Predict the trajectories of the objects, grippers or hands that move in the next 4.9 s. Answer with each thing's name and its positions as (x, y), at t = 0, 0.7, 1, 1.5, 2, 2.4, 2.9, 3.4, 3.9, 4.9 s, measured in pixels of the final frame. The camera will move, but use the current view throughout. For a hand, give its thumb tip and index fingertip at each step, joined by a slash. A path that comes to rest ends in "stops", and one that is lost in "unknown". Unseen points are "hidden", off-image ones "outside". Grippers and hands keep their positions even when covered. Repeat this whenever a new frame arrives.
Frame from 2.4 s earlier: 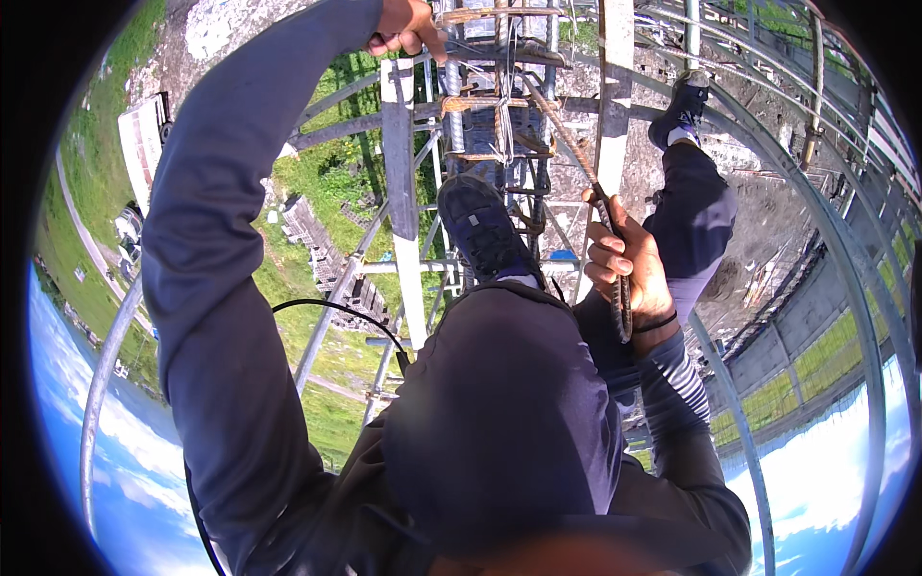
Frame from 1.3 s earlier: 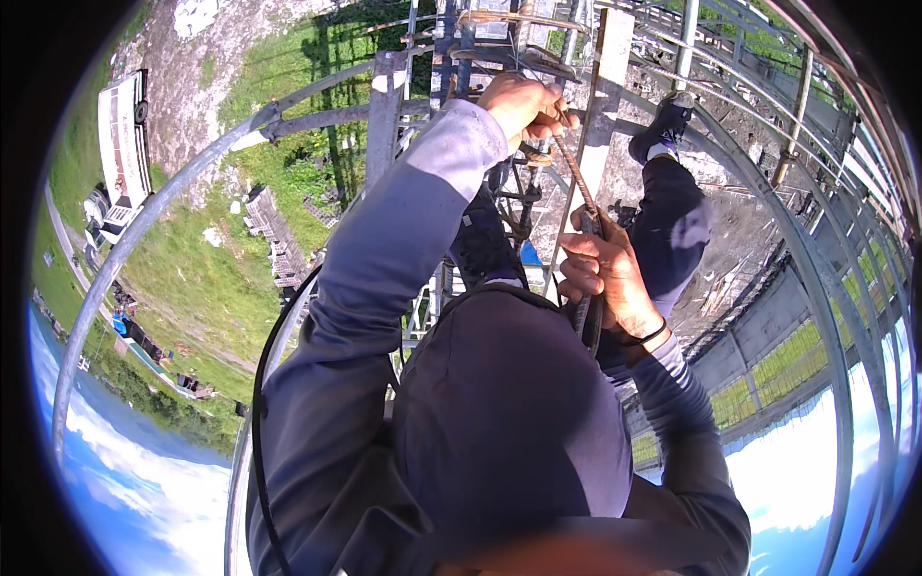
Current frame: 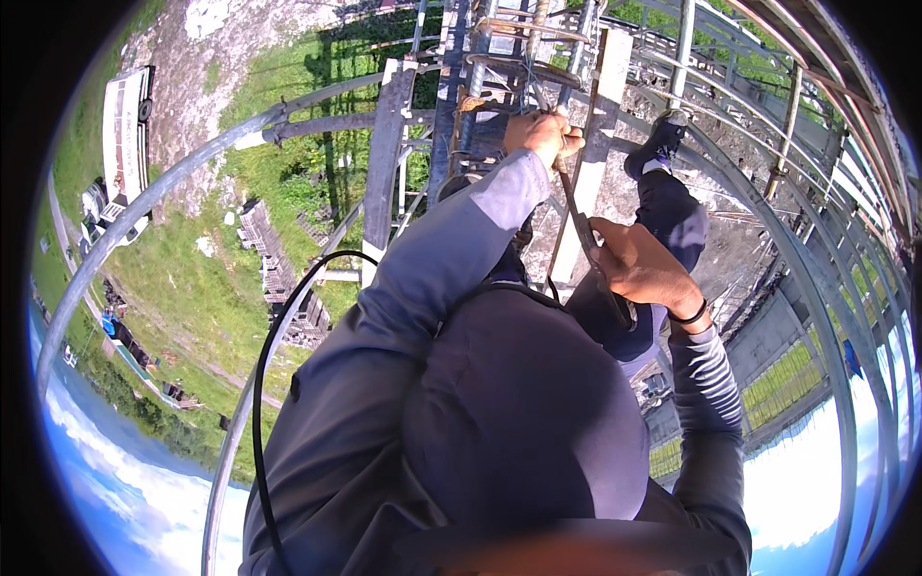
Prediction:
rebar tying hook with loop handle: (583, 230) (650, 162) (640, 185) (676, 114) (634, 171) (661, 106) (601, 168) (668, 48) (652, 155) (611, 127)
thin silver tie wire: (542, 98) (541, 96) (549, 89) (529, 74) (528, 74) (531, 73) (526, 73) (538, 74) (527, 73) hidden
left hand: (561, 111)/(567, 119) (548, 106)/(557, 117) (565, 94)/(577, 106) (526, 98)/(517, 60) (525, 99)/(518, 62) (536, 129)/(547, 88) (513, 109)/(528, 58) (548, 91)/(522, 65) (542, 63)/(504, 64) outside
right hand: (603, 252)/(600, 234) (670, 204)/(676, 211) (650, 209)/(645, 235) (720, 168)/(720, 137) (665, 235)/(663, 212) (711, 151)/(711, 135) (643, 236)/(664, 213) (705, 64)/(715, 60) (691, 200)/(675, 203) (637, 184)/(627, 163)

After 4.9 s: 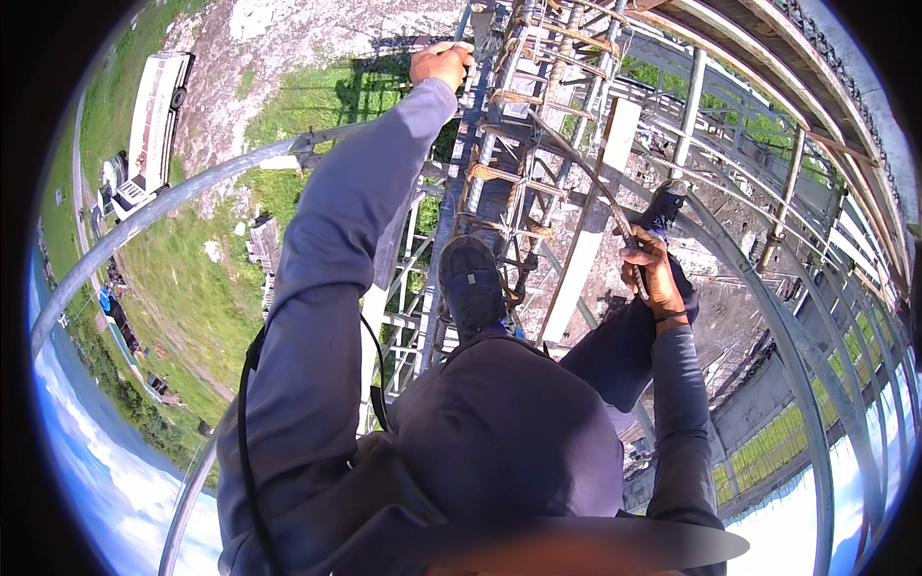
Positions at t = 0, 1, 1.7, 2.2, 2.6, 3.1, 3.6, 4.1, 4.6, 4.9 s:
rebar tying hook with loop handle: (608, 199) (687, 207) (687, 199) (683, 195) (700, 206) (695, 201) (623, 180) (652, 191) (629, 210) (656, 158)
thin silver tie wire: hidden hidden hidden hidden (452, 24) (537, 186) (564, 237) (540, 236) (548, 240) (525, 169)
left hand: (465, 48)/(471, 46) (480, 43)/(472, 45) (479, 41)/(469, 45) (491, 40)/(479, 33) (446, 7)/(446, 9) (524, 194)/(536, 154) (544, 245)/(552, 225) (528, 243)/(533, 235) (528, 236)/(522, 253) (517, 169)/(533, 169)
right hand: (627, 255)/(620, 234) (639, 260)/(637, 250) (636, 257)/(633, 247) (635, 252)/(630, 245) (657, 235)/(645, 231) (632, 238)/(615, 226) (588, 231)/(580, 230) (595, 236)/(595, 233) (595, 289)/(580, 273) (629, 208)/(625, 194)

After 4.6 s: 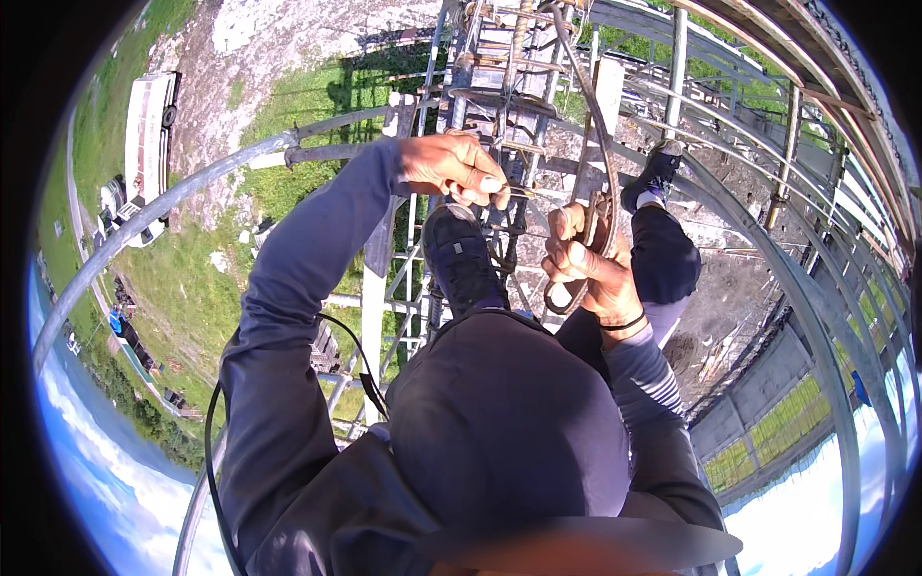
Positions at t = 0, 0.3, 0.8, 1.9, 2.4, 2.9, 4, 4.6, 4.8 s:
rebar tying hook with loop handle: (606, 151) (634, 102) (621, 131) (643, 145) (662, 63) (617, 120) (670, 59) (678, 56) outside
thin silver tie wire: (524, 193) (500, 130) (543, 81) (556, 68) (572, 66) (542, 74) hidden (546, 67) (526, 56)
left hand: (503, 191)/(500, 212) (492, 130)/(508, 130) (527, 86)/(534, 83) (533, 64)/(563, 72) (555, 63)/(583, 60) (537, 60)/(564, 55) (560, 53)/(579, 64) (575, 69)/(595, 76) (576, 53)/(599, 59)
right hand: (578, 239)/(561, 225) (612, 156)/(607, 144) (619, 180)/(616, 167) (651, 155)/(641, 169) (693, 84)/(688, 81) (687, 150)/(653, 115) (752, 83)/(711, 65) (745, 92)/(729, 67) (731, 15)/outside

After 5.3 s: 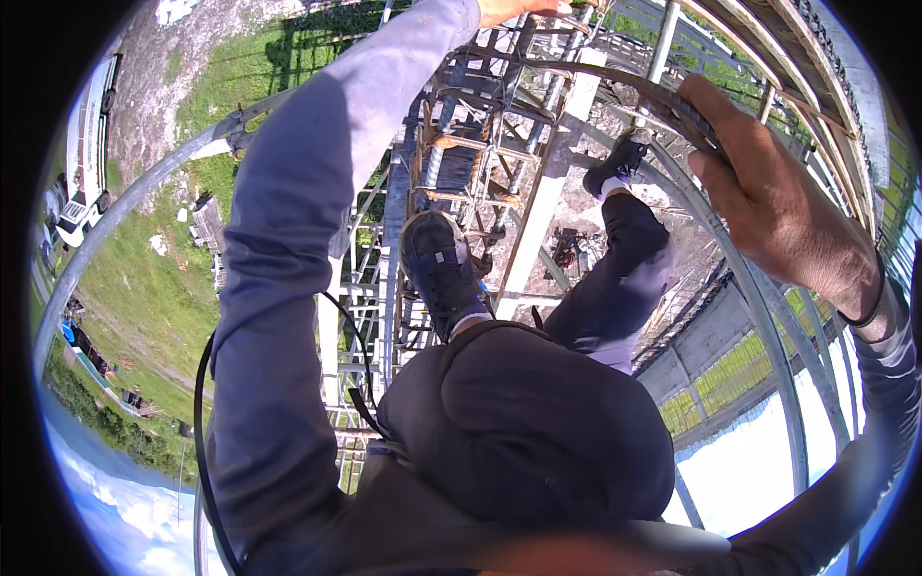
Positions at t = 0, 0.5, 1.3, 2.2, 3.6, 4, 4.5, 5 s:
rebar tying hook with loop handle: (641, 86) (626, 125) (668, 25) (692, 88) (690, 75) (678, 110) (658, 108) (658, 106)
left hand: outside (534, 21)/(518, 18) outside (341, 57)/(339, 56) (386, 30)/(390, 32) (435, 21)/(431, 18) (454, 7)/(437, 5) (434, 12)/(425, 14)
right hand: (697, 156)/(661, 74) (727, 193)/(676, 133) (723, 77)/(723, 78) (705, 144)/(700, 137) (688, 109)/(685, 123) (663, 145)/(661, 162) (645, 140)/(644, 160) (646, 137)/(643, 157)

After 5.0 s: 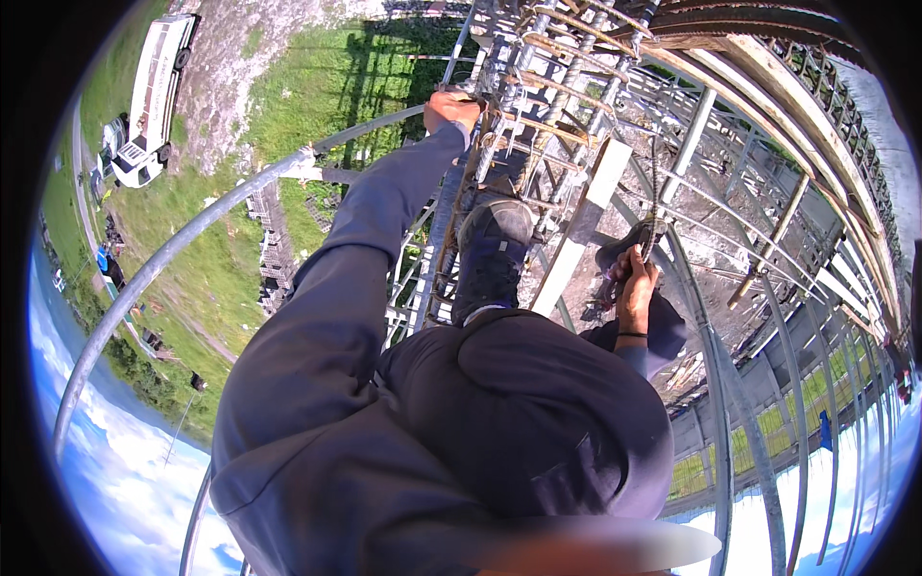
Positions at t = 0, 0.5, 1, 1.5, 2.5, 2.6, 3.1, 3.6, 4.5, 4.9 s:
rebar tying hook with loop handle: (654, 216) (649, 216) (682, 210) (678, 175) (651, 215) (631, 226) (663, 191) (622, 259) (579, 273) (575, 277)
thin silver tie wire: hidden (464, 95) (419, 97) (508, 114) (523, 246) (509, 230) (541, 190) (500, 187) (498, 135) (504, 137)
left hand: (474, 102)/(468, 101) (448, 114)/(451, 112) (381, 93)/(390, 88) (504, 132)/(513, 118) (506, 243)/(499, 255) (496, 224)/(484, 237) (507, 202)/(515, 215) (503, 176)/(511, 180) (497, 121)/(506, 134) (505, 125)/(504, 140)
right hand: (637, 245)/(630, 262) (634, 242)/(626, 260) (641, 251)/(634, 266) (608, 223)/(598, 207) (586, 256)/(579, 254) (570, 276)/(558, 270) (613, 225)/(606, 205) (618, 308)/(607, 298) (591, 309)/(579, 314) (583, 318)/(573, 321)

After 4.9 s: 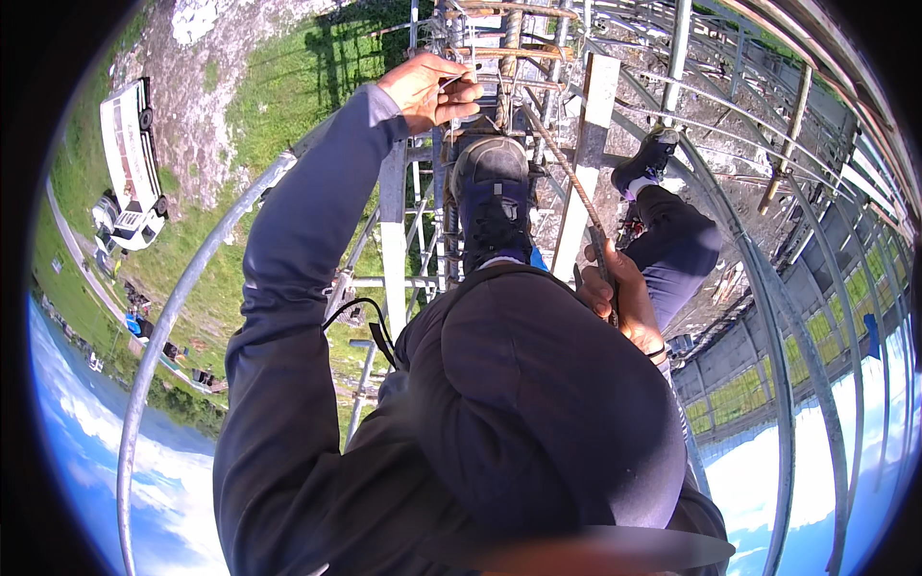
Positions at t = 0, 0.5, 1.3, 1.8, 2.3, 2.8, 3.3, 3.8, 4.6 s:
rebar tying hook with loop handle: (588, 204) (584, 197) (598, 191) (565, 236) (623, 189) (594, 180) (608, 143) (587, 155) (612, 170)
thin silver tie wire: (470, 76) (508, 123) (505, 92) (519, 92) (522, 104) (529, 121) (549, 107) (503, 81) (524, 99)
left hand: (467, 64)/(471, 79) (506, 95)/(513, 112) (496, 92)/(535, 111) (512, 92)/(530, 105) (541, 106)/(555, 110) (527, 109)/(539, 116) (549, 100)/(556, 106) (502, 81)/(508, 82) (521, 71)/(509, 66)
right hand: (606, 248)/(596, 254) (614, 264)/(612, 262) (599, 286)/(603, 229) (639, 285)/(558, 258) (652, 262)/(636, 239) (617, 271)/(610, 240) (646, 233)/(630, 205) (654, 238)/(655, 208) (688, 221)/(677, 191)

